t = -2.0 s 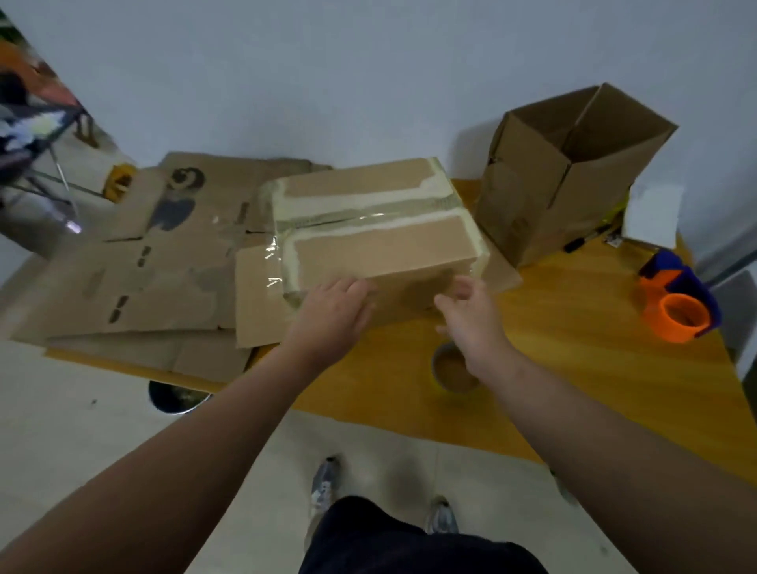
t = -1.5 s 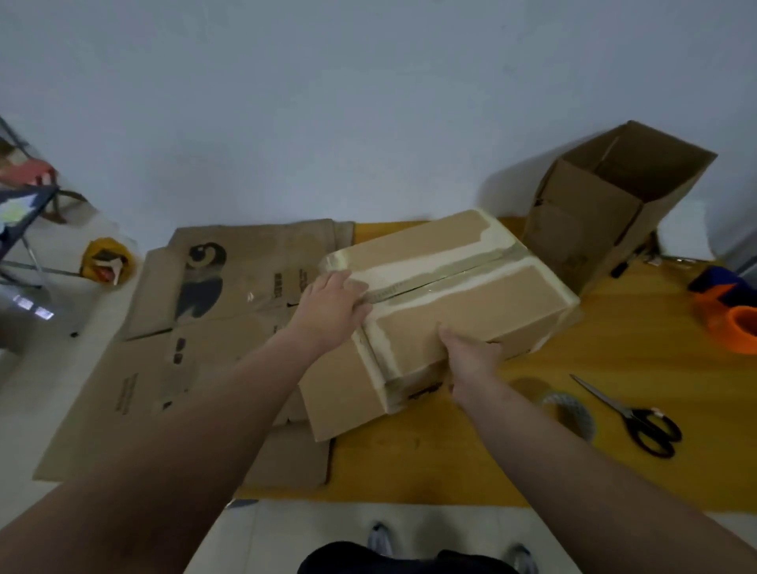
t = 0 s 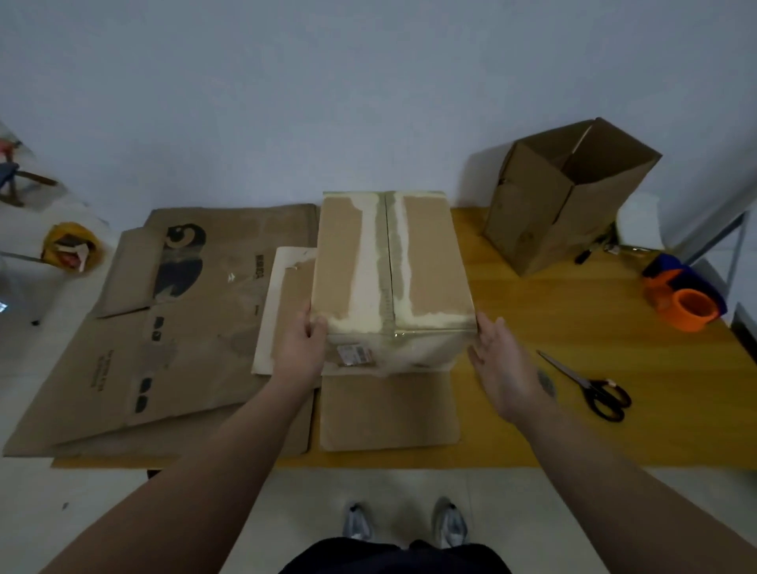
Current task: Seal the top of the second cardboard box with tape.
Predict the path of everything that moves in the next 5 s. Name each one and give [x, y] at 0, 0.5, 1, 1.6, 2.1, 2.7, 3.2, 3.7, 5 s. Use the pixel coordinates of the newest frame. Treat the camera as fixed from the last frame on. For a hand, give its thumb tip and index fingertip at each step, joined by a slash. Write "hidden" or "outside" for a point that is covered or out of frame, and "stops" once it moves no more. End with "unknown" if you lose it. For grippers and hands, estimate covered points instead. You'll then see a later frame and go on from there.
cardboard box with pale torn patches: [388, 284] [384, 280] [384, 277] [398, 271] [401, 273] [396, 270] [397, 270] [397, 270] [408, 269]
left hand: [322, 313]/[314, 292] [420, 349]/[413, 300] [423, 350]/[428, 298] [447, 345]/[447, 290] [354, 324]/[348, 299] [352, 334]/[359, 295] [352, 345]/[344, 286] [367, 343]/[346, 283] [379, 309]/[352, 276]
right hand: [493, 317]/[476, 314] [467, 339]/[456, 334] [447, 343]/[437, 296] [467, 345]/[448, 293] [436, 320]/[439, 281] [379, 322]/[378, 292] [346, 323]/[365, 301] [413, 331]/[406, 302] [470, 294]/[483, 271]

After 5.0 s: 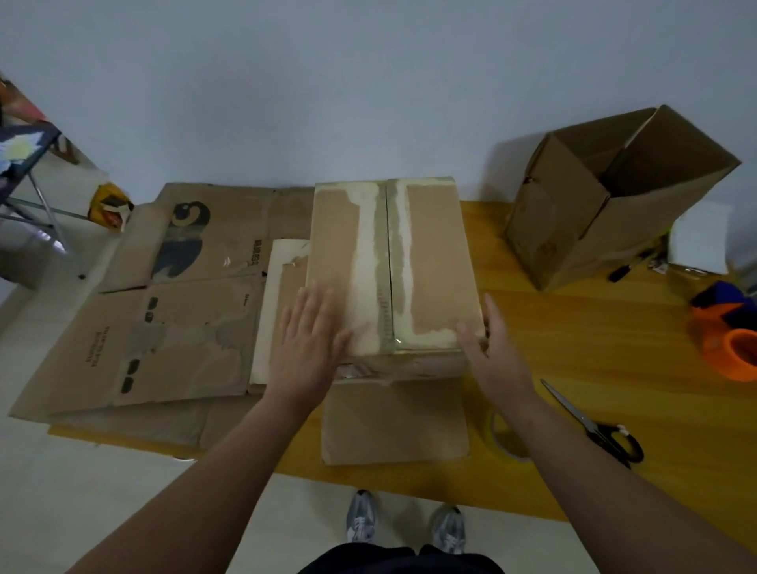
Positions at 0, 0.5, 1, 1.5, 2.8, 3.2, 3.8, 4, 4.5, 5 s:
cardboard box with pale torn patches: [394, 282] [386, 282] [347, 266] [342, 276] [223, 174] [267, 252] [501, 378] [711, 469] outside outside
yellow tape roll: [513, 436] [513, 436] [421, 416] stops
black-handled scissors: [596, 430] [572, 422] [452, 392] [462, 401] stops
left hand: [350, 328]/[328, 286] [356, 371]/[318, 356] [259, 306]/[250, 306] [263, 247]/[258, 248] [48, 214]/[58, 172] [100, 229]/[137, 251] [345, 501]/[318, 453] outside/[607, 449] outside [694, 563]/[685, 476]
right hand: [457, 320]/[482, 291] [529, 423]/[563, 409] [443, 397]/[459, 396] [394, 269]/[413, 260] [319, 185]/[329, 128] [321, 215]/[358, 242] [723, 397]/[673, 330] outside outside outside

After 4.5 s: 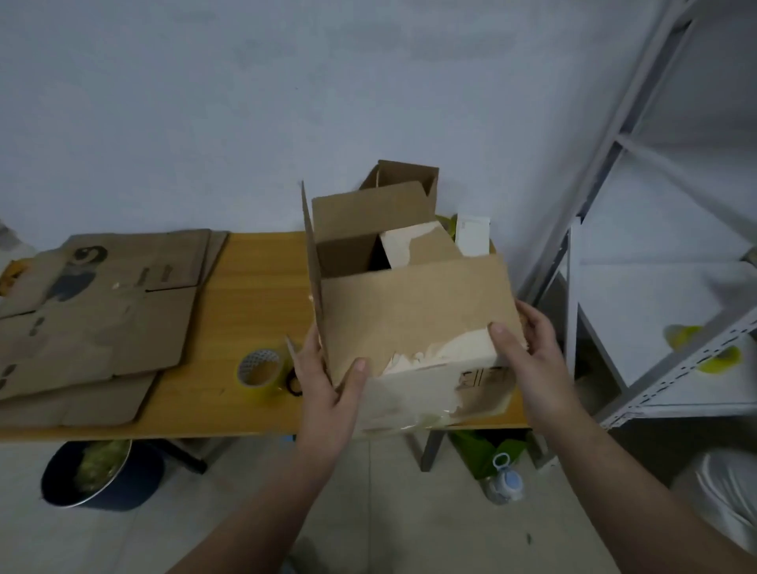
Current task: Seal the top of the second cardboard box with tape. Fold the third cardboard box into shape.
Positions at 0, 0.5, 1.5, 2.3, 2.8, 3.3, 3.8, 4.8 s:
cardboard box with pale torn patches: [412, 314] [419, 317] [214, 262] stops
brown cardboard box with black logo: [89, 308] [89, 308] [89, 308] [91, 319] [88, 312] [35, 274] [27, 265] outside
left hand: [367, 354]/[322, 318] [370, 383]/[359, 330] [25, 340]/[36, 329] outside outside outside outside outside
right hand: [494, 325]/[514, 299] [451, 354]/[465, 308] [64, 334]/[78, 313] [91, 393]/[88, 369] [82, 363]/[99, 353] outside outside [17, 197]/[18, 186]

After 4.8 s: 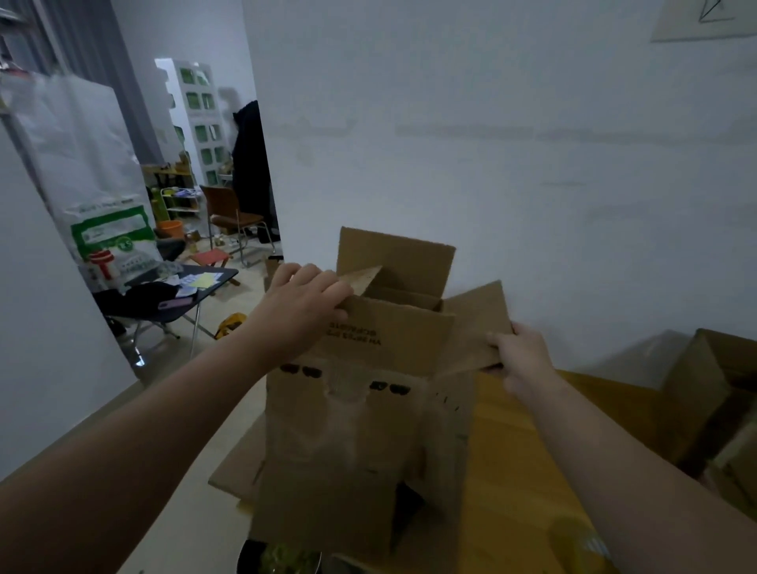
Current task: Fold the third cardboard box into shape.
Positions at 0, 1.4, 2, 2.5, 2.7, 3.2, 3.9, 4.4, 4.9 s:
brown cardboard box with black logo: [361, 385] [443, 385] [422, 391] [420, 386] [421, 384] [430, 379] [443, 380] [440, 383] [451, 391]
yellow tape roll: [584, 549] [584, 549] [584, 549] [584, 549] [584, 549] [584, 549] [584, 549] [595, 559] [606, 568]
left hand: [337, 312]/[340, 302] [435, 372]/[415, 357] [377, 383]/[383, 353] [394, 403]/[391, 359] [398, 389]/[399, 354] [405, 382]/[397, 354] [434, 403]/[430, 371] [460, 438]/[461, 401] [505, 468]/[495, 415]
right hand: [488, 335]/[488, 325] [482, 376]/[473, 366] [441, 398]/[447, 369] [428, 355]/[440, 317] [422, 319]/[440, 273] [416, 362]/[420, 338] [486, 357]/[492, 311] [466, 400]/[456, 387] outside

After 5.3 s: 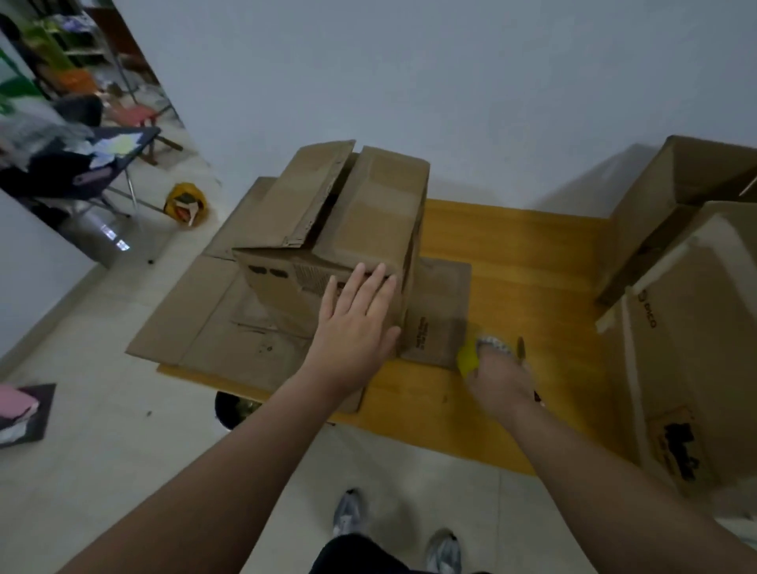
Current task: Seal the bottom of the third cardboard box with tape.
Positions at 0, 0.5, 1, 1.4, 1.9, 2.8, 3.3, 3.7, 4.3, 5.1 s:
brown cardboard box with black logo: [337, 237] [344, 250] [359, 246] [394, 264] [424, 273] [442, 260] [446, 260] [446, 260] [446, 260] [431, 247]
yellow tape roll: [485, 357] [373, 185] [368, 198] [456, 172] [453, 184] [419, 160] [413, 146] [455, 128] [387, 159] [371, 155]
black-handled scissors: [525, 369] [417, 310] [422, 294] hidden hidden hidden hidden hidden hidden hidden
left hand: [398, 321]/[390, 273] [284, 219]/[273, 197] [299, 217]/[273, 209] [347, 212]/[347, 193] [366, 210]/[338, 170] [379, 175]/[387, 197] [389, 161]/[388, 168] [343, 137]/[344, 146] [326, 206]/[332, 208] [353, 170]/[367, 185]
right hand: [477, 362]/[479, 359] [412, 218]/[401, 205] [391, 200]/[419, 209] [497, 173]/[490, 198] [487, 180]/[482, 188] [443, 150]/[438, 154] [436, 150]/[443, 174] [450, 105]/[463, 116] [387, 146]/[397, 156] [386, 144]/[396, 159]

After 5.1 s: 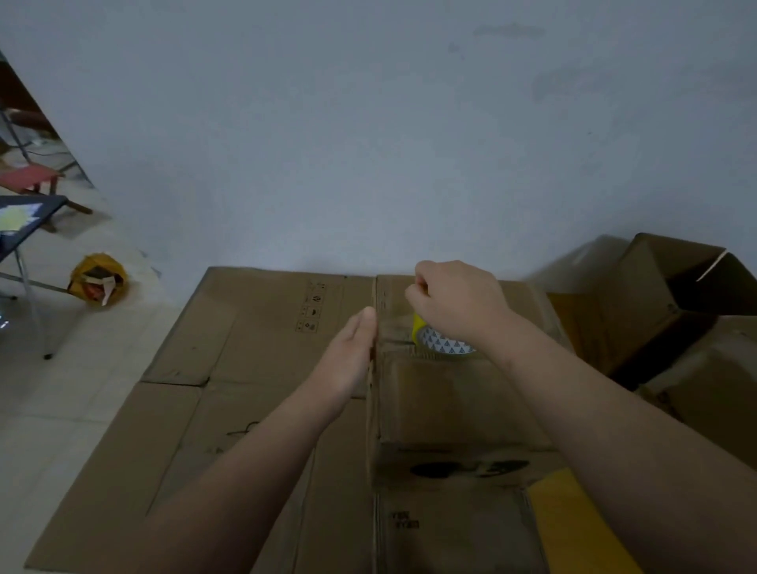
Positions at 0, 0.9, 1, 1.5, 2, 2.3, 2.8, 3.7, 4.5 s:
brown cardboard box with black logo: [464, 379] [447, 352] [431, 356] [410, 378] [400, 373] [413, 365] [424, 374] stops
yellow tape roll: [445, 331] [431, 279] [431, 279] [345, 311] [331, 299] [469, 307] [475, 323] [535, 323] [602, 297]
left hand: [374, 305]/[379, 308] [389, 324]/[340, 276] [369, 326]/[325, 276] [352, 374]/[330, 316] [337, 363]/[323, 304] [344, 362]/[324, 300] [416, 365]/[370, 306] [434, 370]/[379, 301] [484, 366]/[419, 303]
right hand: [415, 277]/[428, 293] [479, 314]/[500, 272] [460, 313]/[483, 270] [327, 313]/[349, 272] [323, 251]/[352, 281] [421, 280]/[453, 289] [430, 277]/[440, 294] [477, 285]/[512, 298] [490, 259]/[544, 265]

